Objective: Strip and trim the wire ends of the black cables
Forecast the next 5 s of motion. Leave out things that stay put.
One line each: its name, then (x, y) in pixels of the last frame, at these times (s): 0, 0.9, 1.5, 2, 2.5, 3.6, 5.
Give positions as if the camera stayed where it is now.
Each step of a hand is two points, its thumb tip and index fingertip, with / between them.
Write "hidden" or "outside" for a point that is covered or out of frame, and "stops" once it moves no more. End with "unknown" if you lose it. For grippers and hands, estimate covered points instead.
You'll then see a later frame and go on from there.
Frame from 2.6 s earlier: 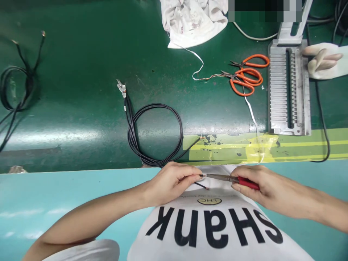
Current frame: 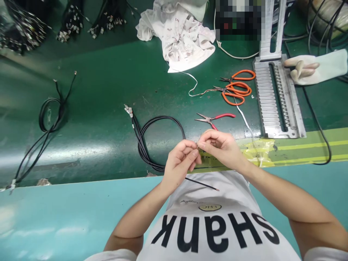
orange-handled scissors: (231, 92) (231, 92) hidden hidden hidden (231, 91) (202, 136)
coiled black cable bundle: (160, 142) (158, 142) (156, 143) (157, 142) (158, 142) (153, 143) (148, 143)
left hand: (197, 151)/(197, 149) (193, 151)/(195, 148) (196, 148)/(197, 149) (194, 145)/(193, 149) (193, 144)/(191, 144) (186, 138)/(185, 143) (178, 145)/(178, 136)
right hand: (199, 145)/(199, 145) (198, 145)/(202, 150) (198, 145)/(197, 144) (195, 144)/(195, 145) (195, 142)/(195, 143) (242, 95)/(240, 88) (199, 136)/(209, 135)

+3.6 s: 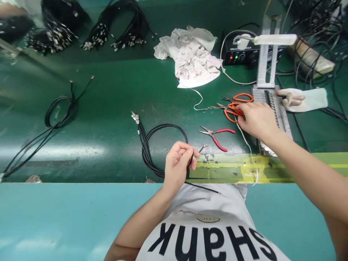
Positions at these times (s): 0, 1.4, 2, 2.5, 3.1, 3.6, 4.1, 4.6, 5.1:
orange-handled scissors: (232, 110) (198, 148) (200, 151) (210, 152) (203, 150) (203, 150) (204, 149) (205, 142) (206, 142)
left hand: (192, 148)/(191, 152) (185, 153)/(184, 146) (186, 154)/(185, 147) (188, 153)/(189, 155) (192, 153)/(188, 156) (192, 152)/(188, 156) (192, 151)/(189, 156) (191, 154)/(192, 160) (192, 154)/(192, 159)
right hand: (241, 114)/(239, 109) (203, 147)/(212, 147) (204, 149)/(214, 153) (209, 155)/(216, 149) (208, 149)/(215, 151) (205, 148)/(219, 154) (206, 145)/(217, 153) (191, 152)/(199, 147) (193, 151)/(200, 147)

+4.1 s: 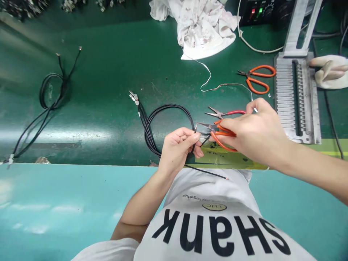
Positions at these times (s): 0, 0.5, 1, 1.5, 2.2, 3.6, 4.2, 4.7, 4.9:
orange-handled scissors: (219, 131) (222, 121) (222, 121) (223, 126) (227, 128) (227, 128) (230, 127) (229, 128) (228, 129)
left hand: (201, 134)/(197, 139) (201, 137)/(202, 144) (202, 137)/(202, 143) (205, 140)/(199, 142) (207, 139)/(204, 143) (210, 138)/(209, 146) (207, 139)/(204, 143) stops
right hand: (219, 127)/(232, 137) (202, 134)/(211, 128) (204, 133)/(212, 128) (203, 139)/(210, 133) (207, 139)/(214, 133) (209, 138)/(216, 135) stops

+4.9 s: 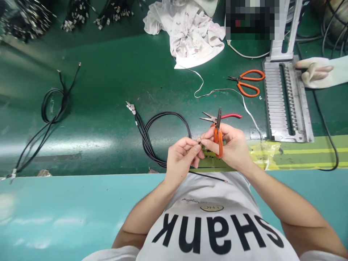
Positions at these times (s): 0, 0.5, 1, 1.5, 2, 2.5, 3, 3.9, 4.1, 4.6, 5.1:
orange-handled scissors: (218, 135) (218, 134) (218, 133) (219, 132) (209, 141) (238, 100) (232, 135) (232, 136) (233, 139) (229, 141) (230, 102)
left hand: (200, 146)/(198, 149) (200, 144)/(200, 148) (201, 144)/(201, 149) (200, 145)/(202, 152) (196, 149)/(195, 158) (206, 149)/(210, 147) (211, 147)/(213, 145) (217, 151)/(214, 152) (213, 147)/(214, 154) (209, 147)/(211, 155) (209, 148)/(209, 149)
right hand: (202, 145)/(207, 139) (201, 145)/(208, 141) (201, 143)/(209, 139) (202, 146)/(208, 138) (201, 144)/(204, 143) (232, 106)/(236, 104) (216, 146)/(221, 138) (214, 147)/(221, 142) (214, 149)/(221, 144) (212, 147)/(220, 144) (227, 109)/(231, 107)

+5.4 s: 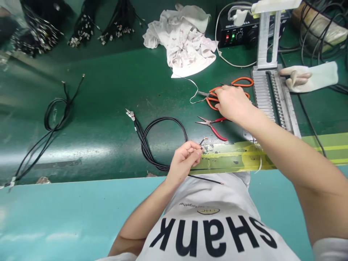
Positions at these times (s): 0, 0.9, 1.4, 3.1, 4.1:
red-handled pliers: (213, 124) (227, 135) (242, 161) (239, 169) (219, 125)
left hand: (203, 150)/(201, 152) (207, 159)/(211, 159) (201, 162)/(209, 165) (206, 168)/(208, 175) (199, 150)/(198, 150)
right hand: (214, 100)/(217, 97) (235, 149)/(226, 141) (246, 169)/(233, 158) (241, 173)/(242, 174) (208, 143)/(206, 137)

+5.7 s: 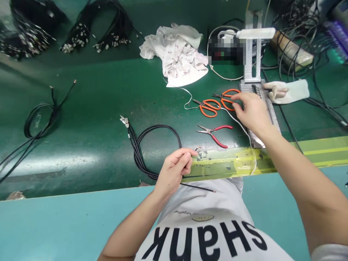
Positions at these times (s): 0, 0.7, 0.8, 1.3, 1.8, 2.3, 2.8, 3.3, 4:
orange-handled scissors: (208, 107) (219, 101) (222, 99) (208, 157) (197, 163) stops
left hand: (190, 153)/(196, 154) (187, 153)/(193, 156) (187, 153)/(192, 158) (181, 154)/(183, 151) (177, 155)/(181, 148) (177, 156)/(181, 149) stops
right hand: (235, 105)/(231, 100) (218, 107)/(215, 105) (221, 107)/(217, 103) (221, 149)/(210, 175) (199, 154)/(201, 177) (200, 152)/(203, 176) (201, 155)/(204, 178) (200, 158)/(206, 177) (196, 169)/(205, 178)

